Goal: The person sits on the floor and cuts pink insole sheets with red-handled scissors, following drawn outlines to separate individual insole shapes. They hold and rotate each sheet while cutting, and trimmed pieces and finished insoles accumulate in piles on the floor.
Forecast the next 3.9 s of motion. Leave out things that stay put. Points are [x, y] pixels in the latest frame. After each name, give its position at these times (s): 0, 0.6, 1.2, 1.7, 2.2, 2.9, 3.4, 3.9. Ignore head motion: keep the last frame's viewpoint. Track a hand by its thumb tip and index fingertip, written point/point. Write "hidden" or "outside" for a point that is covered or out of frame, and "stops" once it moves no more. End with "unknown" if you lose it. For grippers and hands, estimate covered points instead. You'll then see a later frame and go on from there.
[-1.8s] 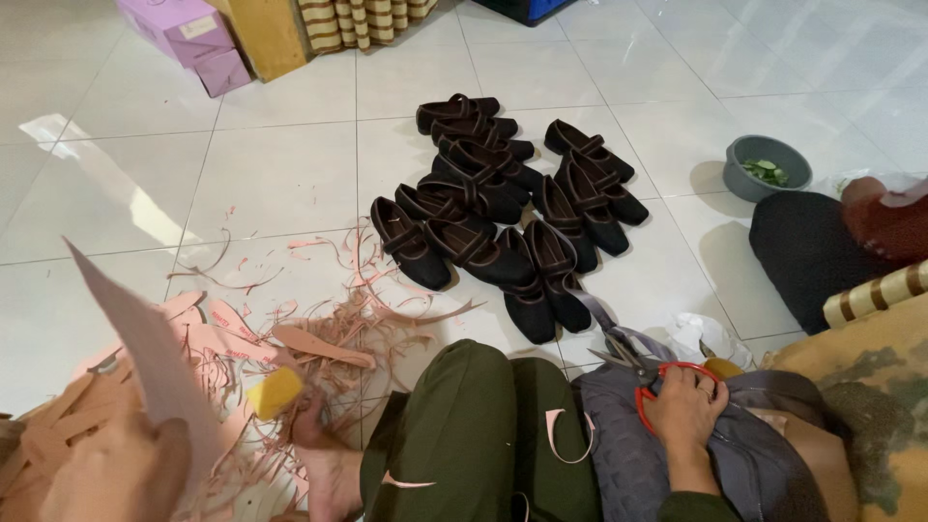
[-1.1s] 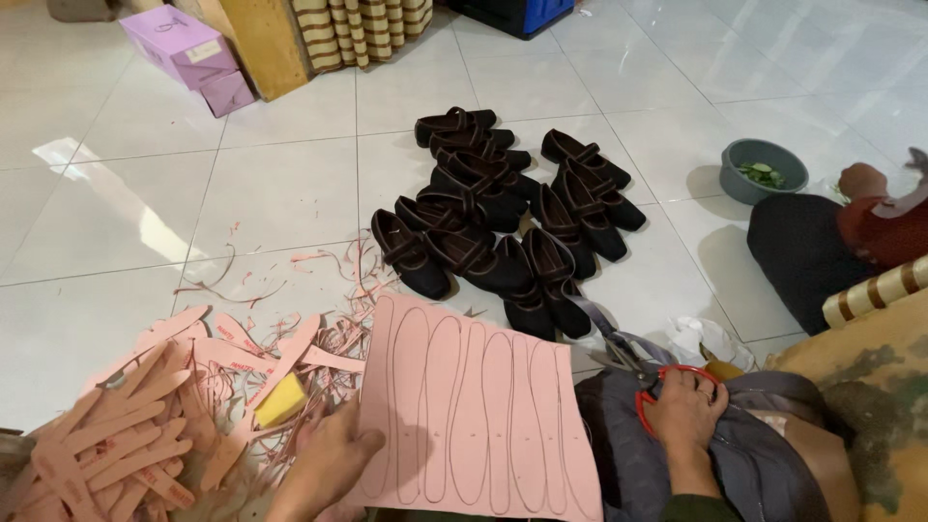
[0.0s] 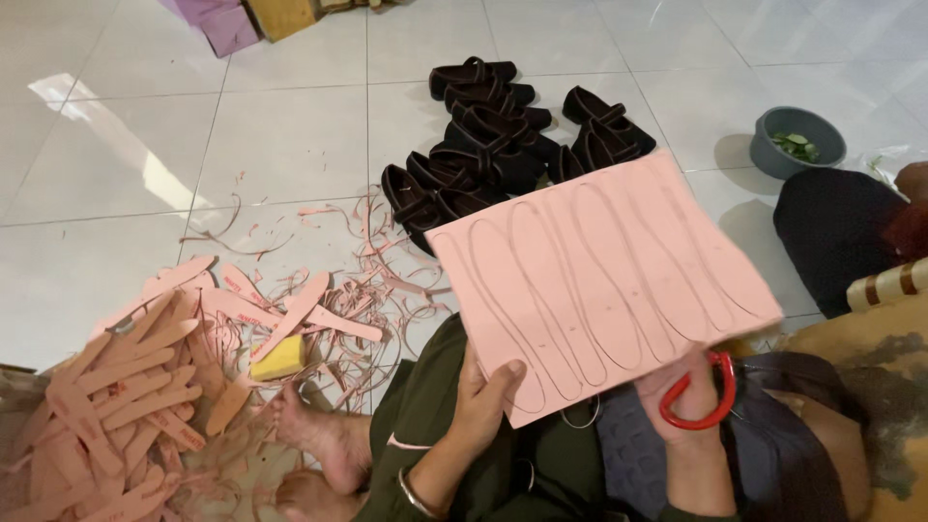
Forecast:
red-handled scissors: [699, 383] [716, 397] [754, 394] [764, 407] [588, 384] [584, 402] [574, 408] [584, 400]
pink sheet with insole outlines: [597, 283] [648, 272] [672, 263] [675, 259] [477, 207] [539, 238] [569, 245] [572, 229]
left hand: [513, 366]/[503, 325] [502, 339]/[489, 291] [548, 370]/[547, 324] [564, 397]/[561, 358] [502, 330]/[481, 308] [515, 344]/[499, 311] [504, 330]/[508, 311] [518, 312]/[520, 301]
right hand: [697, 338]/[666, 299] [648, 346]/[665, 312] [694, 346]/[737, 311] [713, 373]/[731, 321] [565, 393]/[560, 374] [567, 429]/[551, 402] [558, 432]/[546, 407] [559, 418]/[556, 392]

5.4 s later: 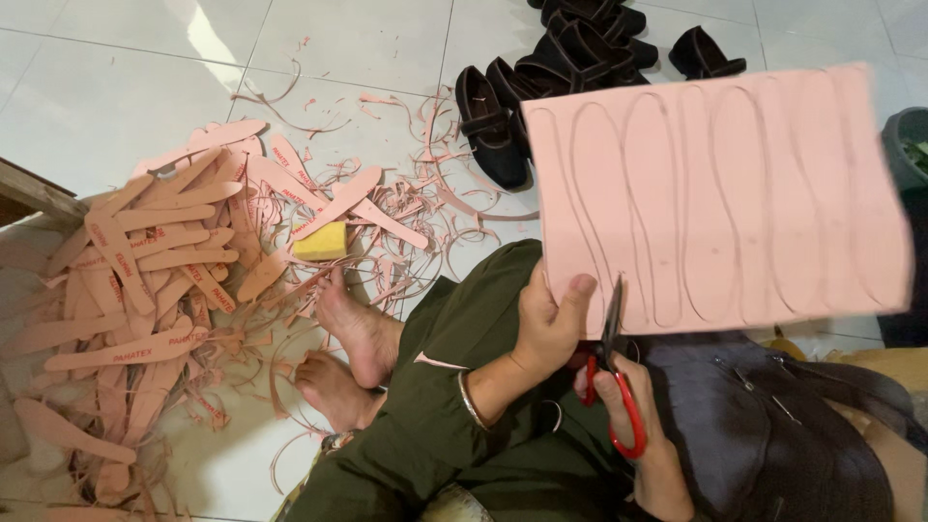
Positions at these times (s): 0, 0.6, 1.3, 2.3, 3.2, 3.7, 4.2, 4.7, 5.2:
red-handled scissors: [612, 365] [615, 364] [625, 366] [616, 371] [660, 394] [636, 372] [635, 369] stops
pink sheet with insole outlines: [713, 203] [729, 203] [751, 237] [727, 249] [685, 239] [753, 276] [762, 283] [740, 268] [714, 281]
left hand: [585, 276]/[581, 259] [588, 279]/[586, 258] [606, 295]/[604, 275] [578, 277]/[571, 274] [563, 269]/[559, 270] [597, 307]/[586, 313] [596, 300]/[588, 306] [596, 298]/[600, 296] [604, 305]/[598, 313]
right hand: [600, 376]/[586, 380] [594, 373]/[594, 386] [598, 367]/[596, 383] [592, 380]/[596, 390] [687, 411]/[650, 405] [650, 387]/[603, 360] [636, 408]/[631, 367] [634, 388]/[613, 387] [630, 378]/[609, 368]

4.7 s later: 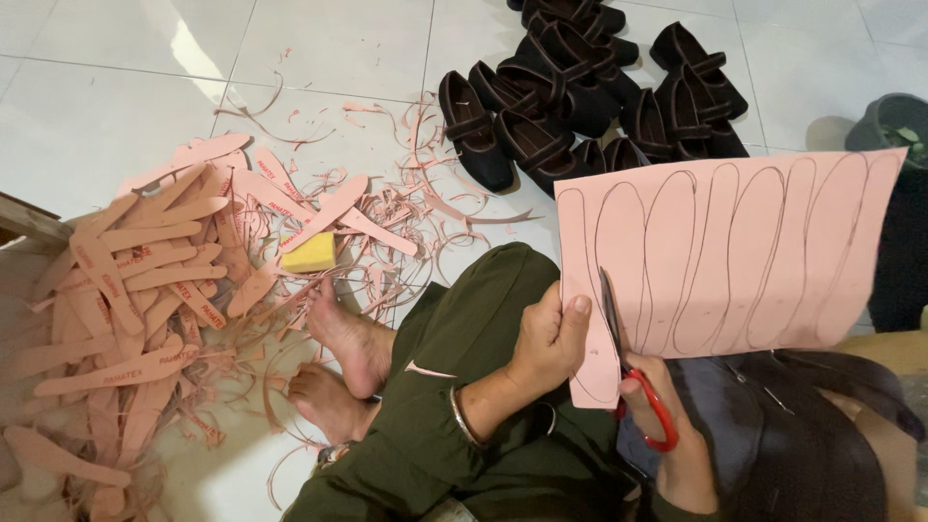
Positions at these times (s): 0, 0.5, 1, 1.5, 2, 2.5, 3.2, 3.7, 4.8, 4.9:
red-handled scissors: [625, 365] [623, 363] [626, 362] [635, 370] [633, 367] [638, 367] [614, 368] [599, 302] [585, 302] [587, 301]
pink sheet with insole outlines: [725, 261] [701, 276] [690, 283] [697, 284] [692, 271] [751, 282] [679, 292] [675, 294] [647, 290] [646, 290]
left hand: [585, 298]/[589, 295] [594, 304]/[589, 312] [590, 302]/[597, 306] [593, 305]/[603, 313] [595, 310]/[601, 318] [603, 319]/[614, 334] [582, 297]/[581, 316] [577, 301]/[579, 325] [562, 279]/[563, 305] [565, 281]/[565, 308]
right hand: [628, 385]/[609, 384] [623, 376]/[604, 366] [628, 368]/[599, 351] [620, 377]/[610, 364] [606, 373]/[601, 374] [608, 364]/[589, 364] [593, 377]/[587, 381] [582, 353]/[575, 361] [572, 361]/[565, 372] [575, 360]/[567, 370]

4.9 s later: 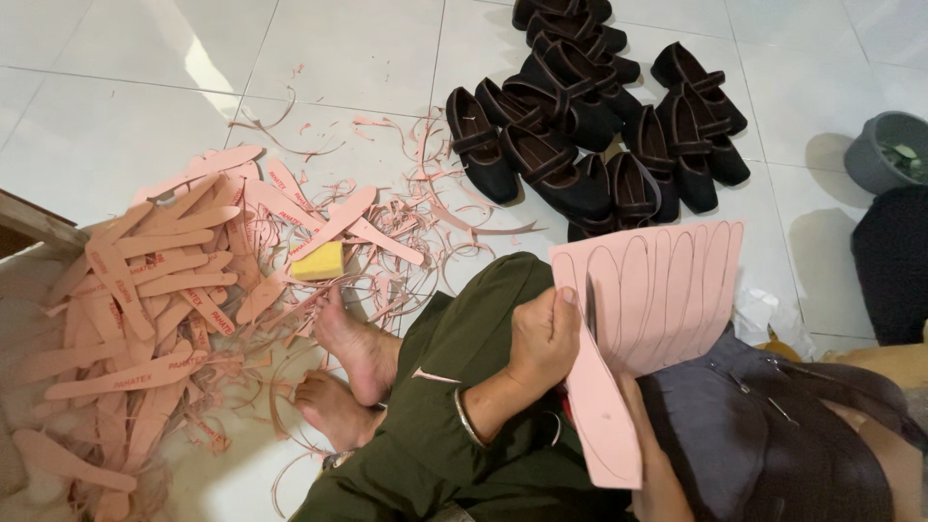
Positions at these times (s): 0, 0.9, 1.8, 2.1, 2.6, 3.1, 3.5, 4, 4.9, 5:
red-handled scissors: [592, 312] [599, 316] [601, 315] [593, 307] [602, 340] [614, 342] [690, 348] [633, 346] [680, 345] [705, 344]
pink sheet with insole outlines: [652, 297] [673, 305] [675, 307] [669, 306] [677, 306] [630, 287] [630, 287] [625, 274] stops
pink single insole cutout: hidden hidden hidden hidden hidden [594, 372] [565, 369] [571, 367] [609, 328] [609, 312]
left hand: [570, 290]/[570, 317] [582, 305]/[581, 327] [581, 301]/[577, 316] [577, 298]/[573, 320] [579, 302]/[573, 326] [555, 283]/[568, 299] [543, 290]/[557, 278] [560, 292]/[567, 280] [543, 270]/[534, 266] [536, 268]/[526, 259]
right hand: [580, 370]/[571, 380] [577, 354]/[566, 363] [574, 354]/[561, 358] [577, 352]/[563, 354] [581, 349]/[565, 349] [595, 349]/[577, 345] [655, 359]/[630, 344] [611, 354]/[621, 350] [653, 349]/[615, 339] [716, 348]/[656, 327]

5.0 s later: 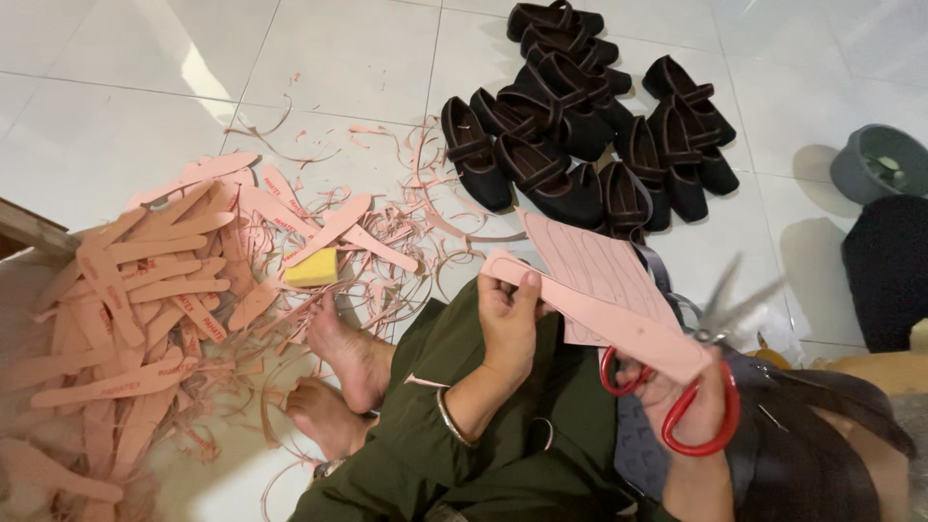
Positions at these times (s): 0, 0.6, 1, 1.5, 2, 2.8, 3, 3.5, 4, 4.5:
red-handled scissors: [696, 351] [810, 412] [768, 356] [637, 365] [616, 361] [605, 367] [604, 370] [604, 372] [606, 376] [644, 359]
pink single insole cutout: [602, 319] [709, 380] [648, 349] [550, 241] [518, 239] [512, 238] [517, 230] [515, 232] [514, 232] [562, 246]
left hand: [529, 275]/[519, 266] [577, 416]/[650, 383] [605, 382]/[621, 375] [565, 301]/[571, 282] [554, 286]/[546, 259] [583, 318]/[543, 255] [584, 318]/[563, 262] [583, 316]/[563, 260] [581, 317]/[565, 266] [603, 346]/[580, 268]
right hand: [707, 354]/[648, 334] [796, 375]/[793, 351] [727, 357]/[714, 329] [614, 383]/[606, 352] [592, 373]/[584, 358] [585, 387]/[573, 370] [586, 384]/[575, 376] [585, 379]/[577, 386] [588, 381]/[582, 395] [623, 371]/[617, 379]

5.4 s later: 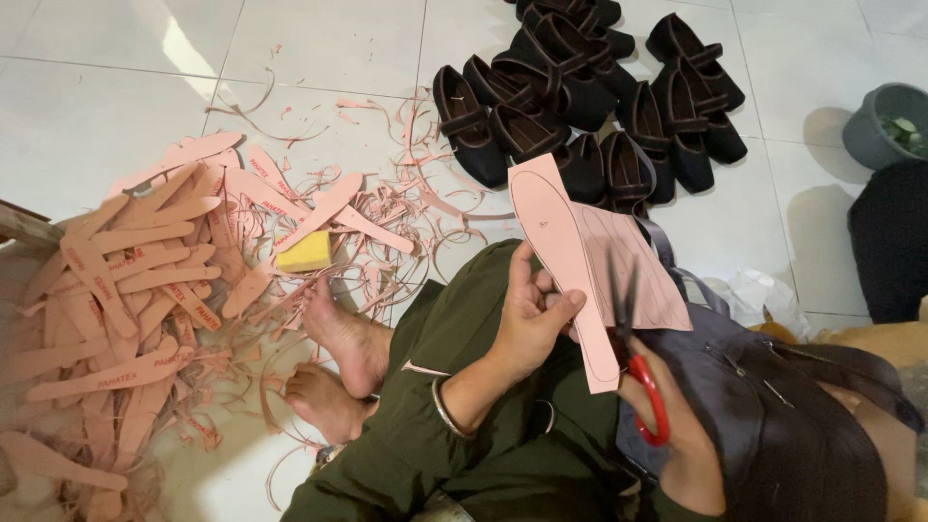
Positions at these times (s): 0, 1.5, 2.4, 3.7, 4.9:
red-handled scissors: [632, 360] [617, 358] [624, 359] [604, 356] [613, 357]
pink single insole cutout: [563, 268] [584, 289] [596, 310] [574, 342] [581, 367]
left hand: [578, 294]/[545, 236] [592, 314]/[564, 248] [600, 339]/[589, 271] [583, 300]/[575, 273] [596, 319]/[594, 297]
right hand: [608, 375]/[601, 336] [589, 352]/[581, 355] [590, 349]/[583, 354] [578, 356]/[571, 347] [595, 363]/[581, 351]

